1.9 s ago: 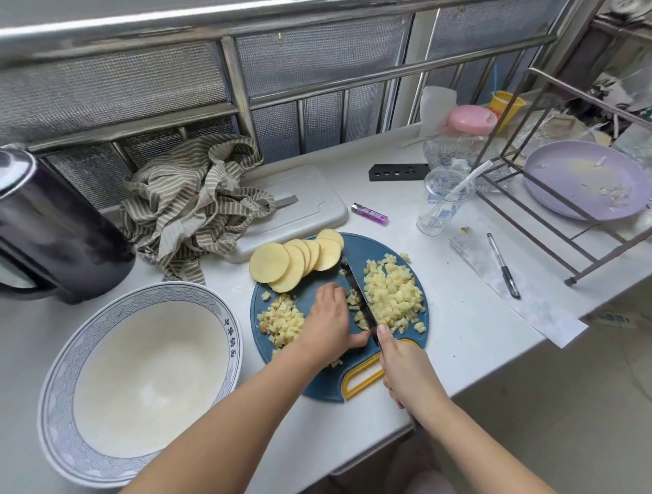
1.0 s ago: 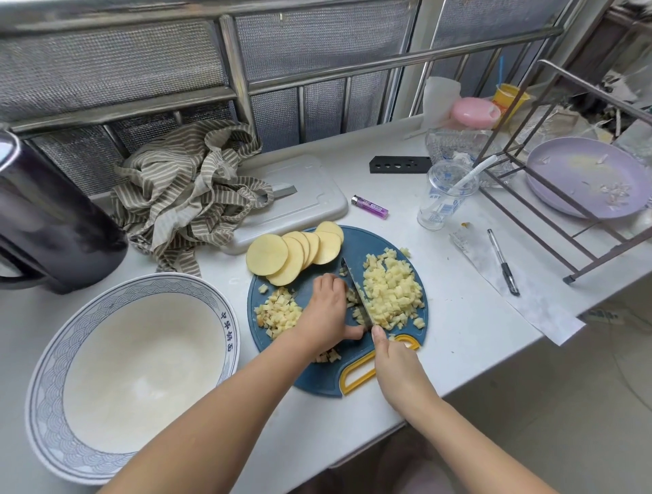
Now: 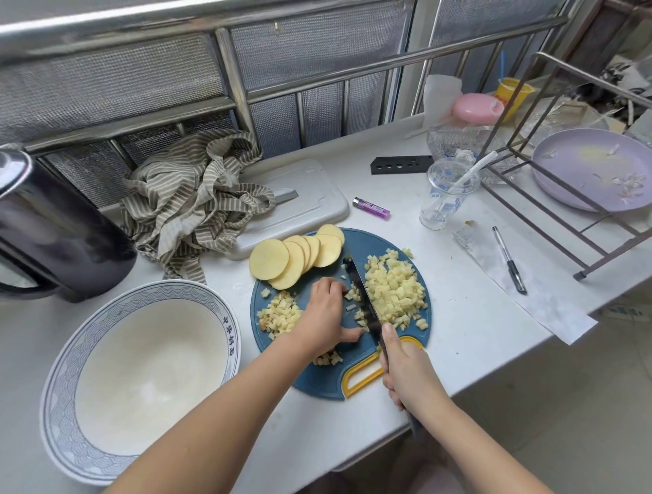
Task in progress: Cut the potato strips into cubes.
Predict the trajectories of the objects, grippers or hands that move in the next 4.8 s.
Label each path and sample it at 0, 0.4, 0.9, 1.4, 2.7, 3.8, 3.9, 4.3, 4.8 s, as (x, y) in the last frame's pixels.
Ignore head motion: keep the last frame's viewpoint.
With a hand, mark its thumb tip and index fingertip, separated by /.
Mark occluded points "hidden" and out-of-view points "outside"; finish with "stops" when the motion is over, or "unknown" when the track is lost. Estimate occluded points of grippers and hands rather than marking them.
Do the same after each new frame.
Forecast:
black kitchen knife: (372, 318) (367, 318) (360, 313) (367, 323) (372, 343) (421, 300) (422, 296) (402, 282) (420, 255)
left hand: (366, 327)/(346, 284) (363, 324)/(344, 285) (364, 321)/(343, 291) (361, 314)/(340, 285) (344, 253)/(326, 226) (427, 348)/(414, 262) (429, 337)/(424, 254) (407, 329)/(373, 262) (354, 303)/(317, 278)
right hand: (384, 321)/(390, 367) (379, 320)/(385, 368) (373, 323)/(369, 365) (380, 331)/(379, 368) (383, 332)/(393, 392) (415, 308)/(428, 286) (413, 299)/(414, 270) (401, 296)/(414, 276) (441, 277)/(466, 242)

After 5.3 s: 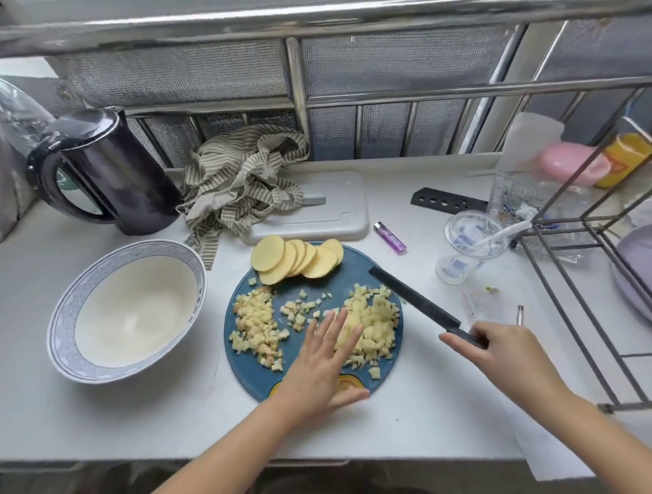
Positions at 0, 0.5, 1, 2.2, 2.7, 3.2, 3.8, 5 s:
black kitchen knife: (434, 312) (414, 317) (413, 323) (415, 318) (413, 319) (412, 313) (408, 302) (420, 338)
left hand: (368, 381)/(357, 320) (298, 308)/(286, 287) (346, 384)/(339, 368) (341, 393)/(346, 377) (332, 386)/(353, 380) (331, 389)/(342, 380) (281, 338)/(301, 324) (340, 381)/(325, 383)
right hand: (443, 334)/(486, 359) (419, 338)/(450, 364) (418, 346)/(447, 372) (419, 341)/(447, 365) (420, 345)/(448, 368) (418, 340)/(446, 363) (415, 328)/(440, 351) (430, 357)/(436, 398)

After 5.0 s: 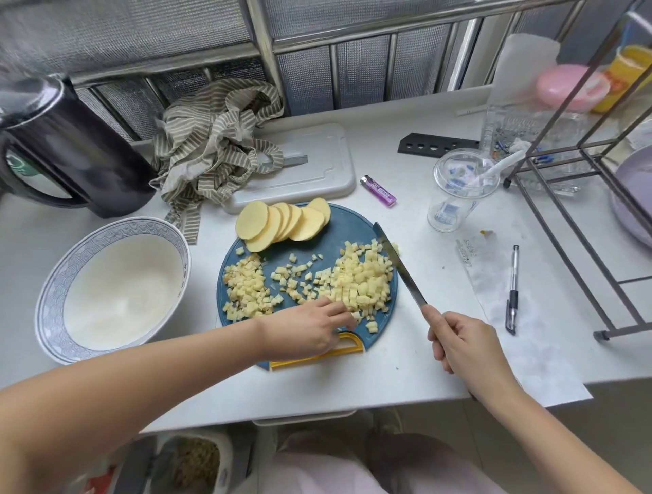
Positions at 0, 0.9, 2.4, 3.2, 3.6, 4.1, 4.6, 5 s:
black kitchen knife: (414, 288) (420, 276) (464, 269) (388, 335) (347, 320) (313, 313) (398, 267) (390, 277)
pile of diced potato: (359, 278) (359, 278) (359, 278) (359, 278) (337, 282) (308, 279) (319, 274) (319, 274)
left hand: (338, 339)/(323, 343) (305, 320)/(300, 319) (395, 247)/(396, 238) (324, 247)/(331, 225) (285, 256)/(311, 227) (271, 256)/(295, 246) (293, 241)/(308, 237) (288, 234)/(295, 229)
right hand: (425, 306)/(434, 345) (432, 294)/(439, 332) (474, 287)/(480, 324) (376, 356)/(362, 379) (320, 334)/(310, 354) (288, 320)/(280, 339) (398, 290)/(396, 314) (391, 299)/(393, 321)

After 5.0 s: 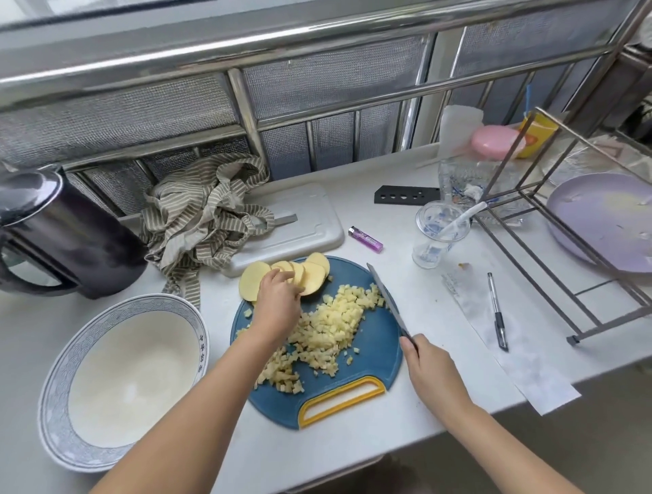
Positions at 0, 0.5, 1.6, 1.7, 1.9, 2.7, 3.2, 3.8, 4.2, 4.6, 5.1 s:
black kitchen knife: (397, 318) (374, 336) (403, 323) (399, 316) (388, 320) (379, 297) (360, 323) (342, 335) (343, 338) (353, 334) (372, 325)
stack of potato slices: (261, 278) (261, 278) (261, 278) (261, 278) (261, 278) (261, 278) (261, 278) (266, 279) (270, 281) (279, 277) (278, 269)
pile of diced potato: (332, 325) (325, 329) (325, 334) (325, 334) (325, 334) (325, 334) (323, 337) (316, 344) (314, 344) (324, 351) (324, 351)
left hand: (297, 291)/(301, 285) (323, 274)/(319, 245) (356, 280)/(361, 286) (349, 277)/(354, 283) (319, 251)/(327, 255) (314, 272)/(325, 261) (305, 254)/(302, 238) (279, 311)/(260, 247) (283, 310)/(266, 256) (293, 306)/(276, 252) (284, 293)/(279, 254)
right hand: (403, 338)/(407, 357) (379, 359)/(388, 372) (408, 350)/(411, 371) (404, 340)/(406, 363) (396, 342)/(401, 360) (397, 316)/(405, 319) (386, 341)/(384, 344) (366, 362)/(362, 360) (371, 374)/(363, 364) (362, 366)/(361, 366) (373, 345)/(374, 356)

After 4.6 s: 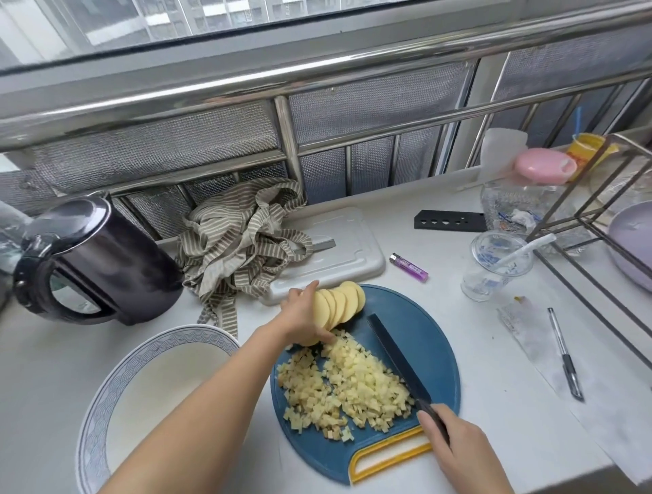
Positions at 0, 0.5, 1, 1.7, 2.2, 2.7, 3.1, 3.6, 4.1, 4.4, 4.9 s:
black kitchen knife: (410, 377) (429, 367) (432, 368) (474, 367) (463, 369) (474, 374) (468, 367) (415, 388) (470, 369) (465, 362) (456, 361)
stack of potato slices: (322, 308) (321, 298) (325, 284) (420, 305) (407, 310) (411, 311) (404, 310) (397, 315) (397, 315) (405, 312) (412, 312)
left hand: (337, 340)/(316, 280) (328, 326)/(319, 283) (343, 309)/(314, 269) (443, 328)/(418, 286) (396, 325)/(381, 288) (418, 338)/(402, 287) (424, 317)/(397, 273) (385, 355)/(387, 337) (399, 335)/(384, 306) (404, 351)/(394, 282) (417, 342)/(397, 287)
right hand: (426, 418)/(417, 413) (434, 392)/(431, 402) (439, 399)/(437, 413) (484, 394)/(472, 418) (472, 388)/(462, 413) (485, 397)/(473, 421) (485, 383)/(462, 412) (433, 390)/(405, 422) (483, 378)/(462, 406) (475, 373)/(465, 400) (469, 376)/(458, 404)

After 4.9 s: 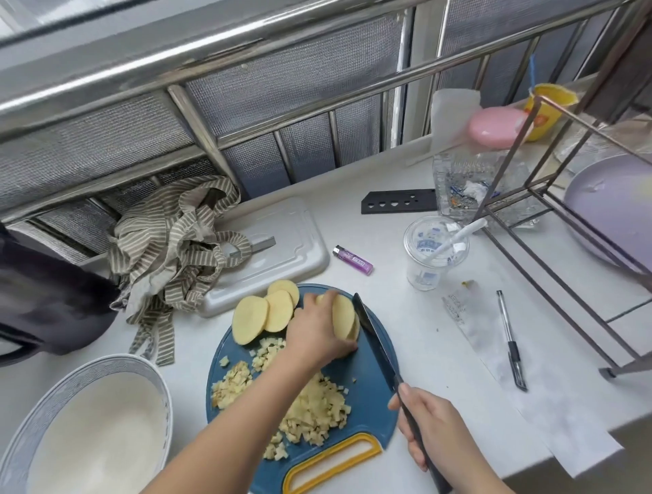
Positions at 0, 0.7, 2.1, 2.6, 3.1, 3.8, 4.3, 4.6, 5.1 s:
black kitchen knife: (388, 367) (386, 365) (381, 350) (383, 340) (382, 337) (381, 333) (380, 343) stops
stack of potato slices: (342, 317) (345, 330) stops
left hand: (355, 344)/(335, 285) (367, 342)/(311, 312) (352, 337)/(341, 313) (348, 340)/(346, 321) (345, 346)/(348, 320) (351, 339)/(344, 321) (351, 332)/(340, 328) (351, 337)/(341, 324) (349, 341)/(344, 329)
right hand: (399, 383)/(389, 413) (394, 381)/(386, 409) (402, 378)/(410, 393) (406, 356)/(428, 386) (400, 346)/(427, 373) (400, 344)/(430, 372) (402, 354)/(430, 386) (403, 357)/(432, 387) (397, 356)/(421, 388)

